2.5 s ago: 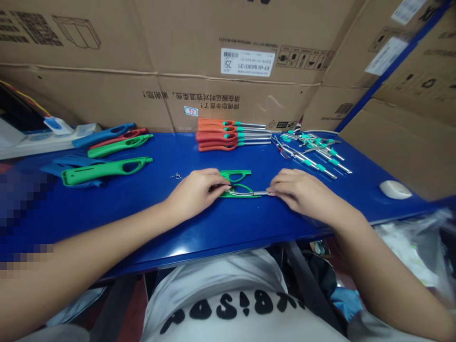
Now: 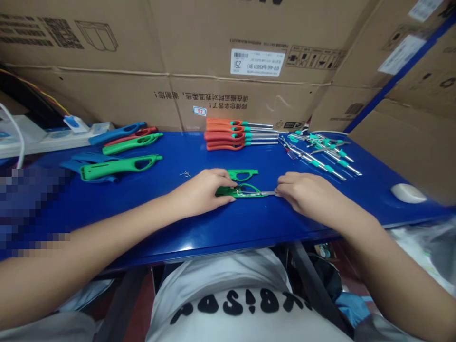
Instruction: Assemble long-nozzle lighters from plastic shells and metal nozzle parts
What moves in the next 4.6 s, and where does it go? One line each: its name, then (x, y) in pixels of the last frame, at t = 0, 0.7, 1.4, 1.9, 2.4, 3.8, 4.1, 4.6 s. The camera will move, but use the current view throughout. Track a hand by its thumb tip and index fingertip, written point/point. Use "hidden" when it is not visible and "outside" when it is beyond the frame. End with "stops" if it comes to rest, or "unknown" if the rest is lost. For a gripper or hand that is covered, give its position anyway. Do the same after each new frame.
metal nozzle tube with teal collar: (269, 193) (269, 192) (270, 193) (270, 193) (306, 190) (296, 186) (296, 186) (298, 183)
left hand: (234, 199)/(240, 189) (234, 189)/(235, 190) (232, 191)/(231, 191) (234, 199)/(229, 193) (233, 198)/(232, 191) (233, 198)/(234, 192) (233, 198)/(232, 195) (235, 199)/(242, 197)
right hand: (283, 191)/(283, 201) (283, 191)/(283, 200) (283, 191)/(285, 200) (276, 194)/(278, 198) (247, 191)/(249, 194) (247, 197)/(244, 190) (253, 199)/(249, 194) (259, 199)/(259, 201)

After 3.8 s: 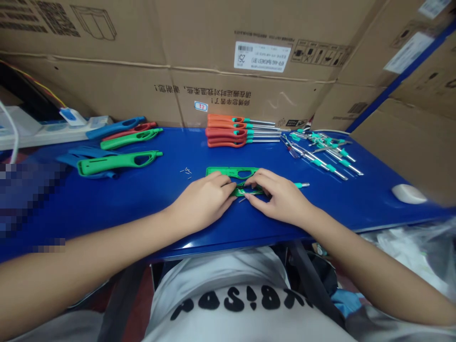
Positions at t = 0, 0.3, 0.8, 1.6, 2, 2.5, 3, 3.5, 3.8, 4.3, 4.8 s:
metal nozzle tube with teal collar: (299, 185) (299, 185) (301, 182) (293, 180) (290, 179) (289, 178) (281, 184) (280, 186) (278, 187) hidden hidden
small teal plastic trigger: hidden hidden hidden hidden hidden hidden hidden hidden (288, 139) (248, 187) (243, 192)
left hand: (234, 196)/(235, 190) (235, 196)/(234, 192) (237, 197)/(244, 195) (239, 201)/(245, 198) (237, 203)/(242, 200) (237, 200)/(243, 198) (230, 197)/(238, 194) (231, 196)/(238, 196) (227, 194)/(236, 192) (230, 195)/(241, 187) (232, 201)/(238, 191)
right hand: (248, 195)/(246, 188) (255, 197)/(251, 192) (261, 197)/(261, 200) (260, 193)/(257, 196) (260, 199)/(256, 198) (261, 197)/(256, 196) (320, 149)/(315, 145) (297, 139)/(297, 139) (282, 138)/(284, 141) (259, 187)/(258, 190) (253, 193)/(252, 195)

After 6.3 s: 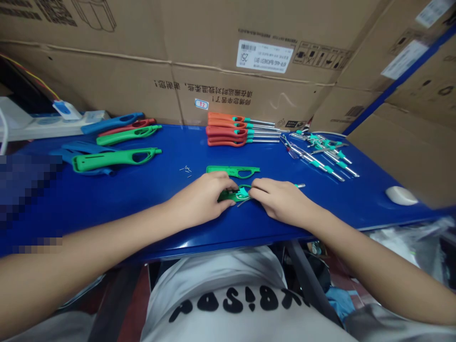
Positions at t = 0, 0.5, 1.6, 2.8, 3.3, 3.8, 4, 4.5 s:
green lighter shell base half: (234, 196) (242, 194) (246, 192) (231, 191) (231, 193) (250, 190) stops
metal nozzle tube with teal collar: (299, 186) (301, 184) (283, 187) (300, 181) (301, 182) hidden hidden hidden
small silvery lighter insert: hidden hidden hidden (232, 162) (233, 172) (232, 180) (231, 183) (232, 186)
left hand: (232, 200)/(238, 191) (234, 200)/(245, 192) (234, 197)/(238, 191) (246, 170)/(248, 164) (245, 175)/(239, 184) (242, 183)/(242, 184) (243, 186)/(243, 186) (244, 188)/(244, 187)
right hand: (260, 196)/(253, 198) (260, 199)/(251, 191) (300, 141)/(293, 138) (238, 173)/(237, 170) (250, 195)/(247, 195) (252, 184)/(250, 183) stops

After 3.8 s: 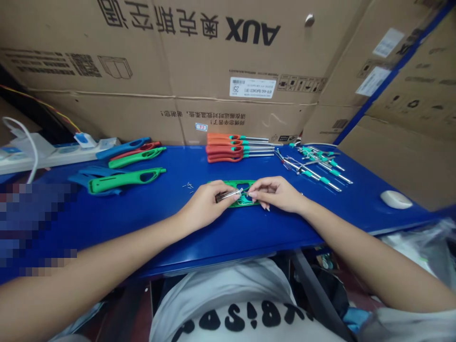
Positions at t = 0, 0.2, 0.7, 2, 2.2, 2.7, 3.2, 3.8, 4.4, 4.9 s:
small silvery lighter insert: (232, 194) (231, 197) (232, 199) (233, 199) (233, 200) (233, 200) (234, 201) (236, 200) (236, 200) (240, 199)
left hand: (240, 196)/(241, 197) (241, 198)/(242, 198) (243, 200)/(243, 199) (244, 201)/(243, 199) (245, 202)/(244, 200) (245, 202)/(244, 200) (244, 203)/(245, 201) (244, 203)/(247, 204) (245, 205)/(246, 199) (243, 202)/(248, 202)

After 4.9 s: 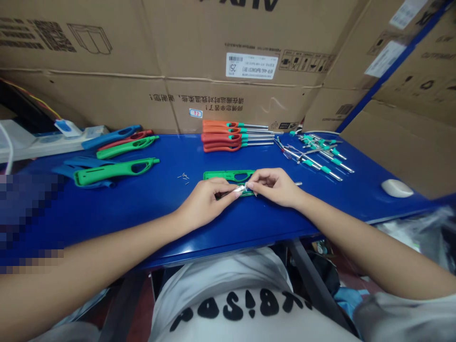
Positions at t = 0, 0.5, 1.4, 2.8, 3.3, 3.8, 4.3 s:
green lighter shell base half: (247, 193) (247, 193) (247, 193) (238, 192) stops
left hand: (241, 192)/(245, 192) (241, 190)/(245, 189) (241, 189)/(245, 190) (232, 196)/(234, 193) (232, 195)/(236, 195) (232, 194)/(234, 194) (230, 195)/(231, 191)
right hand: (245, 186)/(250, 189) (246, 181)/(249, 187) (244, 181)/(248, 186) (243, 184)/(244, 177) (241, 188)/(242, 178) (240, 188)/(241, 179) (243, 184)/(244, 177)

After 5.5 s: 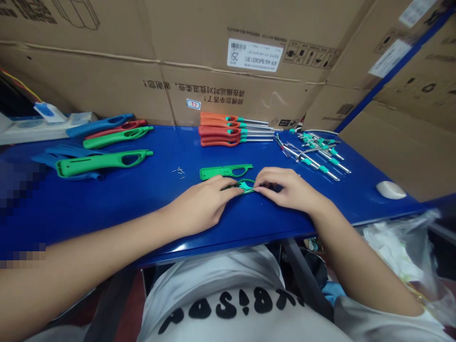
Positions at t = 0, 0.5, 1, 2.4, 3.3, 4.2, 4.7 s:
green lighter shell base half: (242, 187) (241, 188) (241, 186) (234, 190) (233, 185) (230, 177) (227, 173)
green lighter shell cover half: (224, 172) (224, 172) (224, 172) (234, 186) (233, 181) (229, 174) (227, 170)
metal nozzle tube with teal collar: hidden (284, 175) (286, 174) hidden hidden (294, 170) (288, 158)
left hand: (227, 198)/(245, 192) (227, 200)/(245, 193) (226, 198)/(244, 191) (222, 196)/(221, 187) (218, 190)/(220, 185) (226, 182)/(229, 171) (228, 165)/(224, 172)
right hand: (258, 189)/(255, 192) (261, 196)/(252, 195) (259, 195)/(253, 196) (249, 192)/(240, 179) (247, 188)/(238, 179) (240, 178)/(238, 175) (245, 170)/(234, 163)

